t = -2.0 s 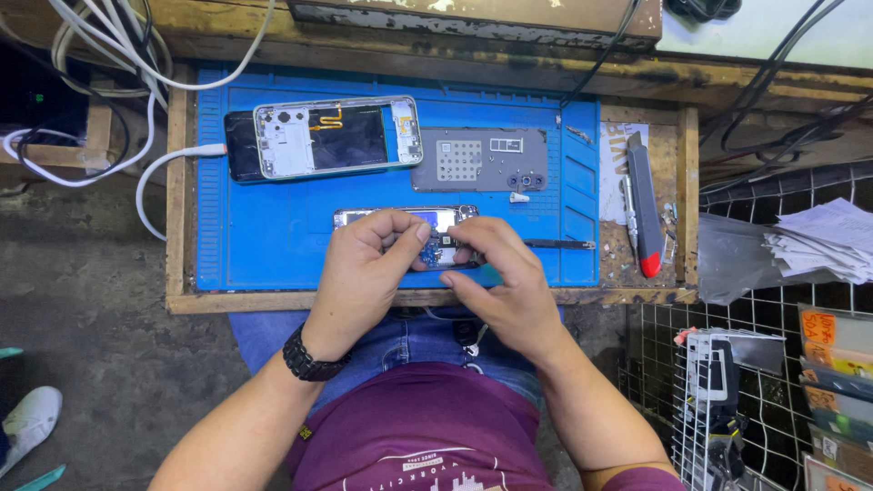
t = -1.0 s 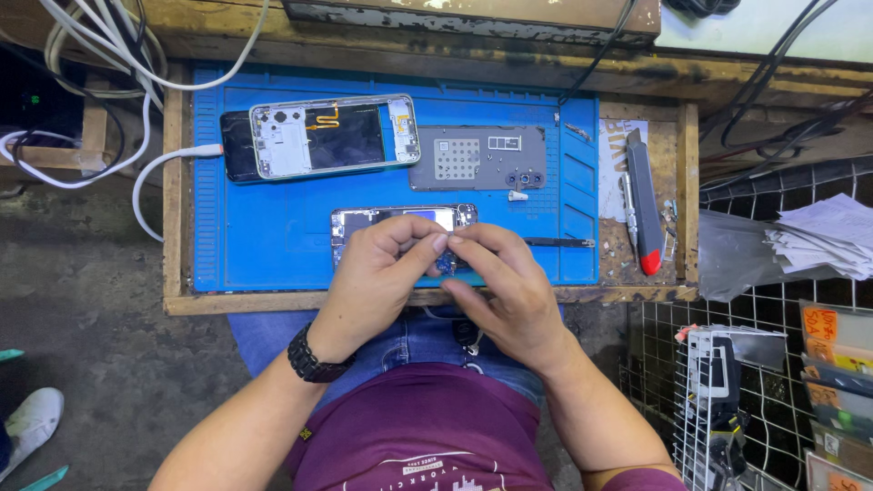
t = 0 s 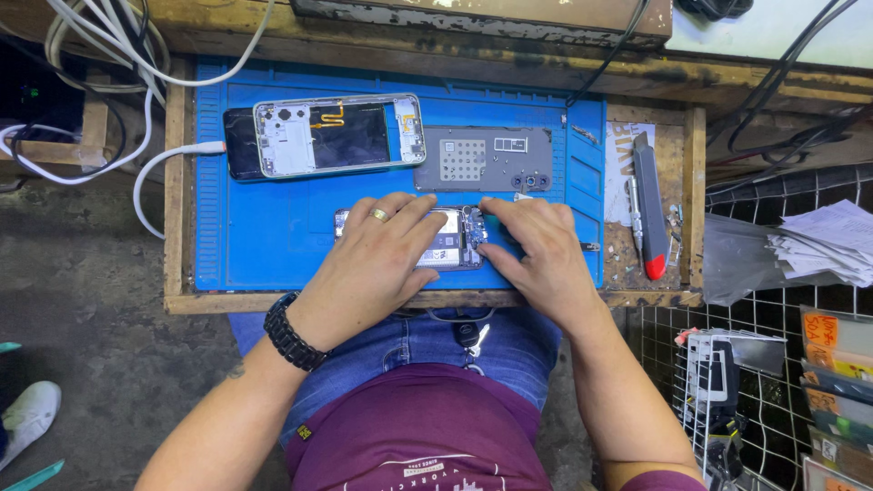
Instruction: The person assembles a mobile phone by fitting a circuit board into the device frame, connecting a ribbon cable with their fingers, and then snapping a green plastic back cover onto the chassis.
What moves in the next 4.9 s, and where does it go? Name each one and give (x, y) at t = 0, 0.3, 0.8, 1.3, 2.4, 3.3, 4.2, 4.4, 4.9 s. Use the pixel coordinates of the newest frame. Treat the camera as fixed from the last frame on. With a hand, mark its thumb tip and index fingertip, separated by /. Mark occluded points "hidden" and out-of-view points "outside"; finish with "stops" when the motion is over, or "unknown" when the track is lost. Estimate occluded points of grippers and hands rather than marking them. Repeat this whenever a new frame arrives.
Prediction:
left hand: (432, 278)/(444, 218) (432, 276)/(441, 217) (433, 281)/(444, 217) (434, 278)/(438, 220) (436, 279)/(437, 233) (435, 279)/(436, 232) (435, 276)/(437, 240) stops
right hand: (481, 252)/(487, 201) (481, 253)/(491, 201) (481, 257)/(479, 233) (474, 254)/(484, 241) (478, 247)/(485, 229) (474, 258)/(478, 234) (470, 248)/(486, 235) (471, 243)/(486, 236) (472, 242)/(489, 229)

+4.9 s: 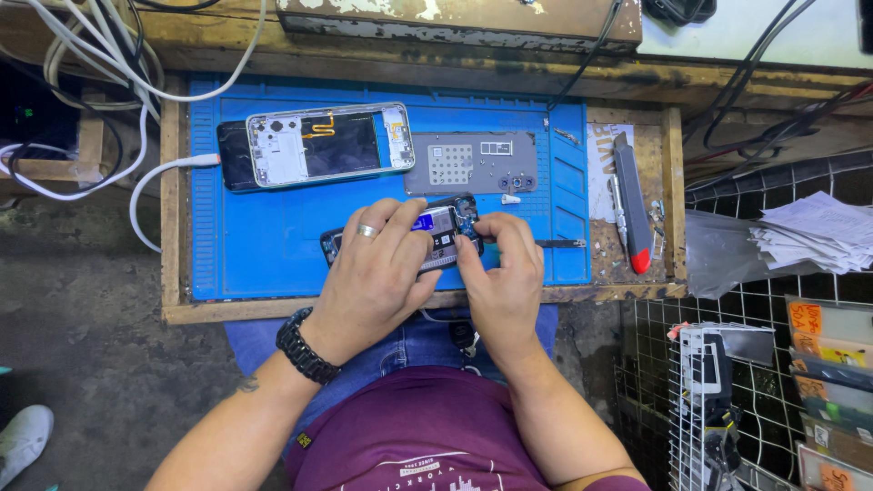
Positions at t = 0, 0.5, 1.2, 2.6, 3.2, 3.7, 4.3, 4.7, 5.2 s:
small blue circuit board: (468, 225) (474, 227) (475, 228) (476, 227) (478, 228) (479, 229) (480, 231) (483, 243) (478, 243)
left hand: (433, 274)/(423, 242) (442, 278)/(430, 251) (442, 277)/(430, 252) (444, 277)/(432, 253) (445, 278)/(433, 254) (443, 278)/(434, 254) (445, 283)/(433, 258) (444, 293)/(430, 267) (438, 295)/(425, 262)
right hand: (463, 242)/(479, 229) (469, 241)/(484, 231) (467, 243)/(481, 236) (472, 239)/(486, 238) (474, 240)/(485, 241) (472, 244)/(493, 227) (493, 229)/(500, 209) (490, 226)/(486, 211) (488, 244)/(480, 218)

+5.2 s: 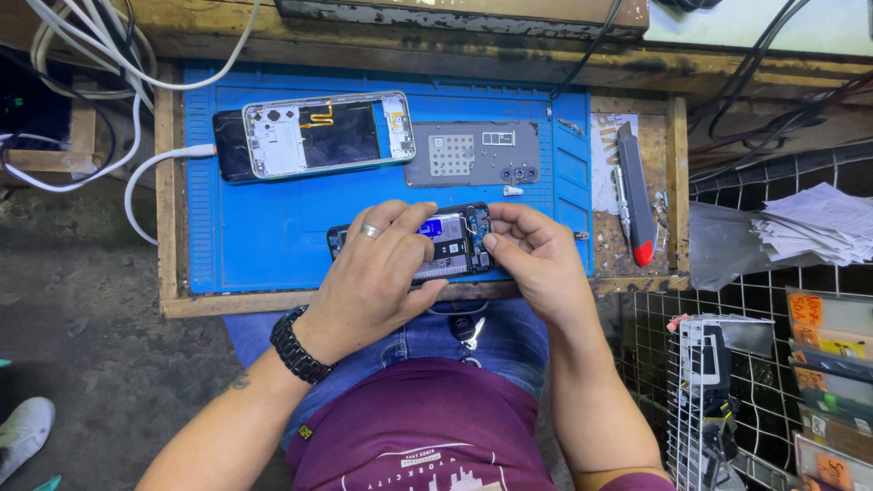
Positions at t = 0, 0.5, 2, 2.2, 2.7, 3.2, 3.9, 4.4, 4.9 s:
open phone chassis with battery: (411, 245) (412, 247) (464, 353) (462, 356) (444, 352) (443, 323) (438, 301) (441, 304) (443, 306)
small blue circuit board: (479, 236) (480, 234) (470, 302) (469, 304) (455, 304) (442, 260) (440, 253) (443, 257) (447, 266)
left hand: (438, 288)/(425, 255) (439, 289)/(425, 261) (453, 299)/(453, 293) (450, 302)/(448, 295) (437, 303)/(437, 292) (424, 265)/(429, 249) (421, 254)/(419, 247) (426, 255)/(423, 249) (435, 268)/(434, 255)
right hand: (489, 237)/(481, 210) (482, 235)/(478, 216) (487, 301)/(470, 281) (486, 312)/(473, 285) (463, 318)/(455, 290) (452, 269)/(446, 246) (448, 266)/(444, 247) (454, 266)/(449, 247) (459, 276)/(459, 259)

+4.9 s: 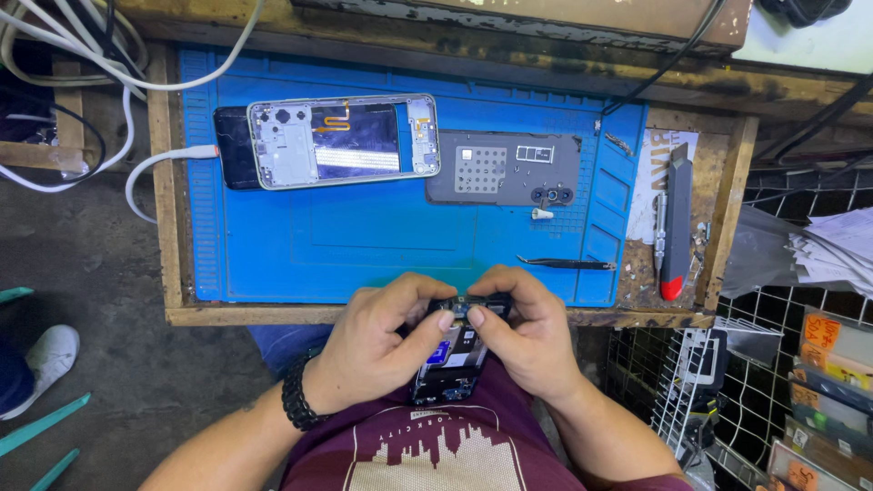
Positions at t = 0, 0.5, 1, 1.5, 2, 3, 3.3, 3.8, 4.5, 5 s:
open phone chassis with battery: (452, 355) (471, 368) (479, 392) (487, 409) (489, 416) (454, 394) (453, 395) (452, 392) (453, 397) (452, 401)
small blue circuit board: (461, 308) hidden hidden hidden hidden (471, 328) stops
left hand: (448, 317)/(448, 298) (463, 383)/(455, 361) (467, 403)/(464, 381) (463, 407)/(473, 403) (456, 428)/(462, 411) (455, 335)/(449, 317) (441, 322)/(452, 317) (447, 353)/(457, 314) (449, 370)/(463, 308) (451, 376)/(469, 312)
right hand: (473, 314)/(475, 294) (483, 371)/(486, 348) (489, 392)/(492, 374) (489, 406)/(501, 389) (489, 405)/(501, 388) (471, 341)/(467, 313) (473, 342)/(469, 311) (469, 343)/(467, 302) (473, 338)/(472, 313) (471, 340)/(467, 320)

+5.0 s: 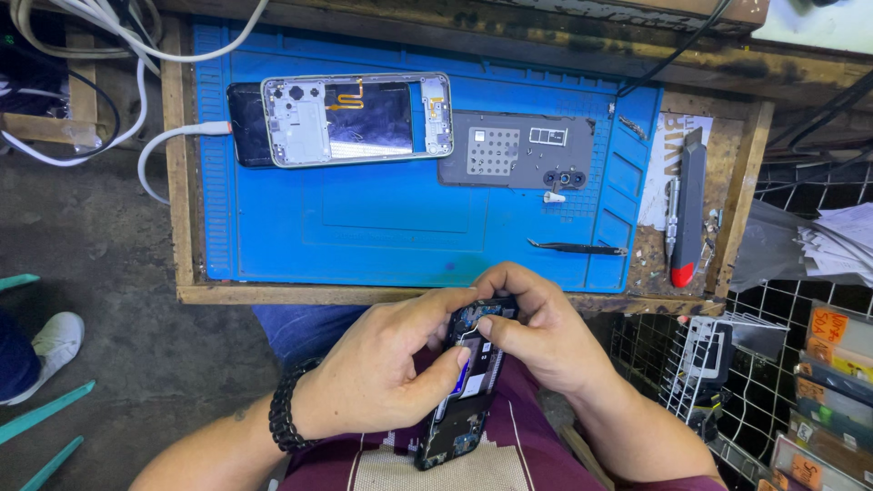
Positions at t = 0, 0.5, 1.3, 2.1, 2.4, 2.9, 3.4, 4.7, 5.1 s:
left hand: (464, 357)/(482, 293) (464, 351)/(479, 298) (465, 336)/(461, 316) (467, 336)/(456, 317) (465, 335)/(468, 310) (446, 350)/(469, 284) (446, 338)/(468, 285) (445, 324)/(458, 299) (445, 321)/(458, 298)
right hand: (481, 324)/(477, 304) (479, 324)/(476, 305) (472, 334)/(472, 314) (475, 336)/(476, 320) (481, 333)/(475, 311) (480, 321)/(477, 296) (466, 318)/(473, 294) (462, 318)/(469, 296) (470, 320)/(467, 298)

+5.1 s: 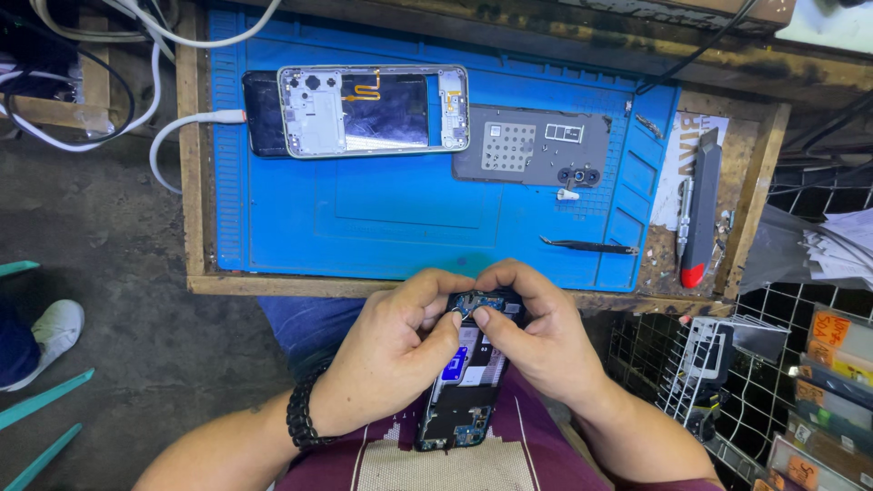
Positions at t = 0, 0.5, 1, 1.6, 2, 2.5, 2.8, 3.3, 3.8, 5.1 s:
open phone chassis with battery: (465, 372) (465, 374) (465, 373) (465, 375) (465, 375) (466, 375) (467, 377) (465, 365) (466, 353) (466, 369)
left hand: (457, 315)/(470, 293) (462, 322)/(469, 291) (466, 317)/(472, 293) (465, 320)/(468, 297) (464, 319)/(469, 299) (463, 324)/(470, 296) (463, 327)/(468, 298) (447, 314)/(468, 276) (444, 305)/(470, 269) (445, 326)/(465, 292)
right hand: (480, 316)/(478, 294) (478, 314)/(482, 292) (479, 315)/(481, 295) (477, 317)/(479, 295) (476, 317)/(479, 296) (479, 318)/(482, 295) (477, 319)/(482, 299) (496, 309)/(485, 275) (494, 300)/(489, 266) (464, 320)/(471, 278)

